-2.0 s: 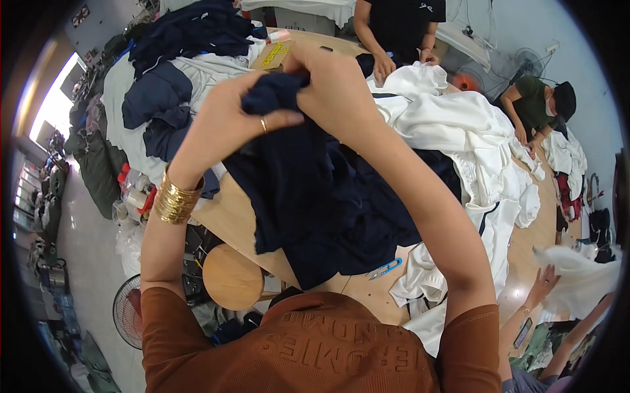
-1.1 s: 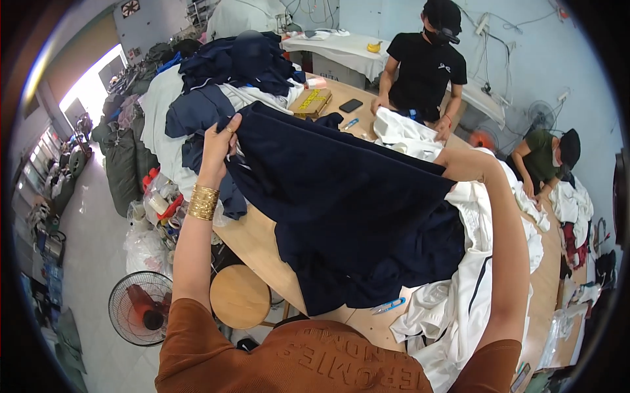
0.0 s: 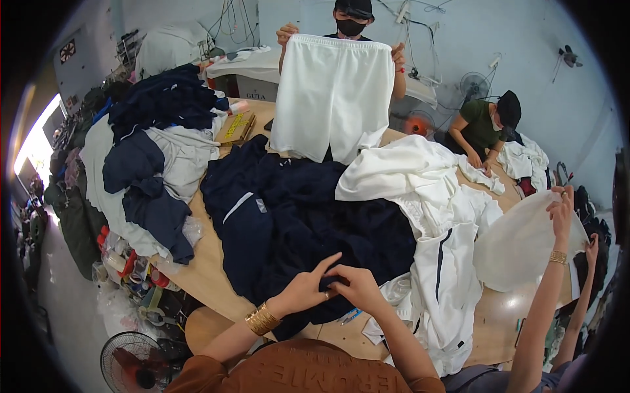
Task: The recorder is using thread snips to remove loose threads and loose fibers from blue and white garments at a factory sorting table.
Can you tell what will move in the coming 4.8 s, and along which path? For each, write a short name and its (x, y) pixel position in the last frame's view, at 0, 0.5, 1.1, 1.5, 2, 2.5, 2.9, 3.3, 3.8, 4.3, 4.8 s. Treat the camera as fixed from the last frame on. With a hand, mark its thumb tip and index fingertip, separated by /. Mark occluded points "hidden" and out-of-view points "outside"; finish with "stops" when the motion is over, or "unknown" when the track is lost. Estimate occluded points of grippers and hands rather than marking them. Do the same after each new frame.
navy blue garment: (271, 251) (281, 256) (277, 255) (278, 255) (276, 260) (257, 245) (277, 243) (270, 245) stops
left hand: (331, 289)/(335, 252) (338, 296)/(338, 288) (334, 293)/(333, 288) (331, 297)/(329, 291) (323, 293)/(321, 286) (153, 180)/(158, 174) (287, 242)/(282, 236) (288, 246)/(284, 239) (298, 249)/(294, 248) (288, 249)/(282, 242) (284, 251)/(282, 241)
right hand: (334, 284)/(330, 273) (352, 287)/(349, 282) (346, 286)/(343, 280) (342, 290)/(340, 284) (355, 295)/(352, 286) (405, 287)/(400, 282) (396, 288)/(392, 284) (401, 291)/(398, 288) (406, 293)/(402, 291) (498, 235)/(501, 230) (460, 238)/(476, 234)

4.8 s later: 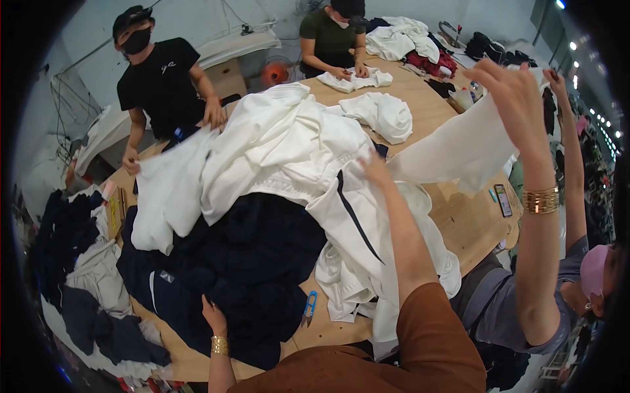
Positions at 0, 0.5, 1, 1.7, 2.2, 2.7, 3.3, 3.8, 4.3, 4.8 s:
white shorts with navy stripe: (359, 221) (356, 234) (387, 247) (372, 248) (376, 262) (358, 249) outside (275, 362) (181, 359) (170, 360)
left hand: (211, 299)/(203, 292) (203, 302)/(194, 291) (205, 292)/(194, 285) (202, 293)/(192, 285) (201, 297)/(191, 287) (205, 295)/(195, 284) (271, 211)/(276, 182) (190, 121)/(207, 101) (89, 145)/(106, 126) (106, 113)/(118, 114)
right hand: (357, 160)/(373, 143) (326, 187)/(332, 178) (312, 227)/(319, 208) (402, 263)/(409, 248) (351, 276)/(355, 251) (378, 261)/(379, 245) (332, 194)/(342, 176) (376, 109)/(366, 98) (446, 44)/(436, 35) (367, 90)/(348, 59)

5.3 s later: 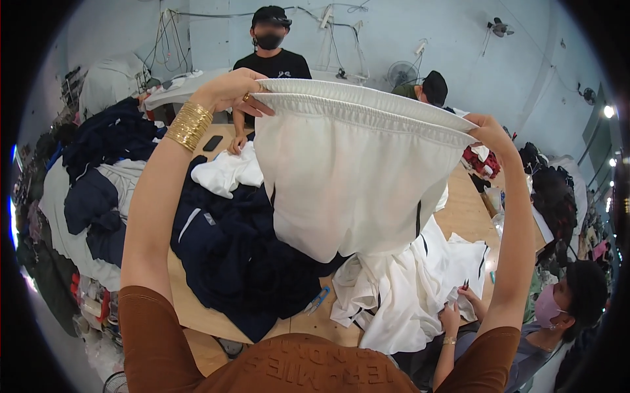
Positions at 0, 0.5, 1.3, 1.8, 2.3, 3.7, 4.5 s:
white shorts with navy stripe: (354, 167) (330, 237) (320, 235) (294, 273) (430, 274) (259, 247) (259, 247)
left hand: (272, 90)/(280, 90) (251, 197)/(265, 200) (223, 189)/(237, 188) (243, 231)/(251, 233) (365, 302)/(379, 290) (329, 284)/(333, 277) (318, 293)/(321, 286)
right hand: (465, 131)/(459, 125) (420, 207)/(411, 203) (413, 204)/(404, 198) (358, 283)/(360, 271) (427, 290)/(438, 278) (424, 224)/(435, 218) (400, 236)/(406, 234)

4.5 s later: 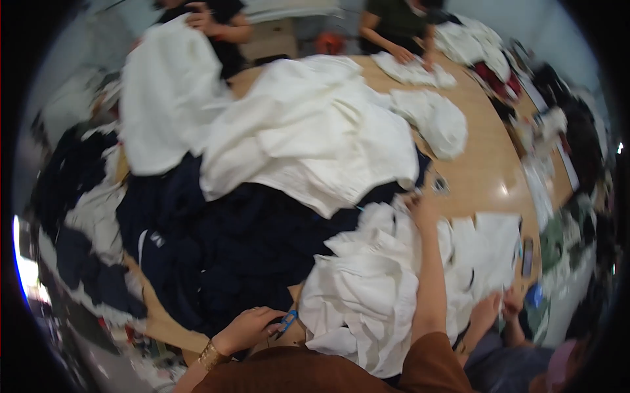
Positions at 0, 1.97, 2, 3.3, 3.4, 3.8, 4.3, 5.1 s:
navy blue garment: (197, 275) (220, 299) (224, 303) (208, 304) (211, 305) (201, 309) (195, 299) (195, 328)
small roll of white tape: hidden (226, 312) (227, 309) (190, 323) (189, 321) (173, 339) (151, 363) outside
left hand: (281, 327)/(286, 314) (188, 283)/(186, 272) (193, 282)/(191, 271) (171, 303)/(173, 293) (169, 306)/(171, 295) (170, 327)/(169, 310) (160, 316)/(160, 307) unknown
right hand: (404, 203)/(413, 199) (225, 298)/(233, 282) (221, 293)/(230, 275) (178, 311)/(182, 298) (179, 312)/(183, 305) (175, 335)/(181, 320) (112, 336)/(120, 332) outside

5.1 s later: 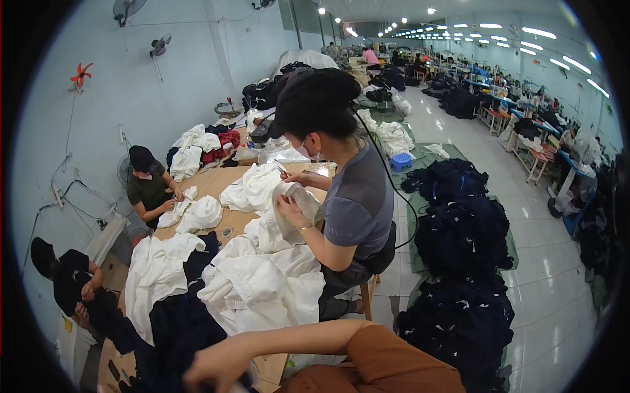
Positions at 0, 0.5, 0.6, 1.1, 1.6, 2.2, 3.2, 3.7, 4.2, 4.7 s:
navy blue garment: (177, 368) (220, 343) (240, 338) (276, 338) (258, 346) (275, 344) outside outside outside outside
small roll of white tape: (239, 385) (337, 346) (338, 349) (296, 339) (284, 346) (285, 332) hidden hidden (207, 379) (204, 385)
left hand: (101, 383)/(101, 371) (149, 363)/(146, 351) (161, 356)/(157, 345) (214, 353)/(207, 346) (249, 337)/(242, 332) (279, 344)/(272, 338) (204, 392)/(197, 385) (206, 391)/(208, 387) (206, 386)/(209, 388) (214, 392)/(215, 389)
right hand: outside (317, 335)/(337, 346) (323, 341)/(333, 351) (291, 325)/(288, 323) (288, 338)/(281, 330) (289, 359)/(283, 354) (201, 386)/(200, 383) (218, 392)/(216, 387) (211, 383)/(216, 379) outside

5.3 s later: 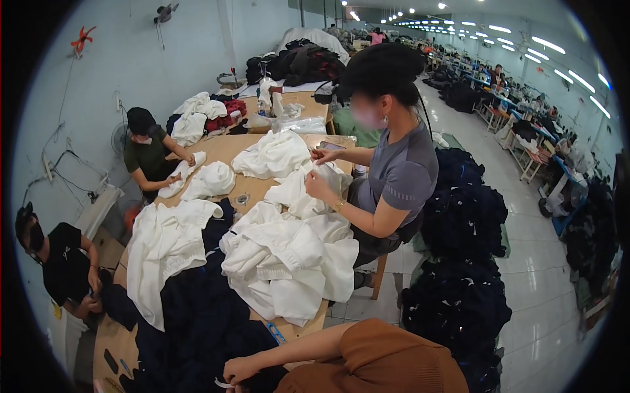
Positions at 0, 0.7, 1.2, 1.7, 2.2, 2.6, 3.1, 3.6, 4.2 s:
navy blue garment: (217, 368) outside (226, 388) (227, 387) outside outside outside outside (228, 392)
small roll of white tape: (224, 384) (233, 389) (231, 383) (237, 373) (233, 390) outside outside outside outside
left hand: (237, 385)/(236, 382) (234, 387)/(228, 386) (229, 385)/(231, 379) (244, 384)/(241, 387) outside outside/(244, 392) outside outside outside
right hand: (235, 386)/(232, 383) (238, 386)/(234, 381) (237, 384)/(236, 378) (232, 359)/(236, 367) outside/(255, 388) outside/(229, 387) outside stops

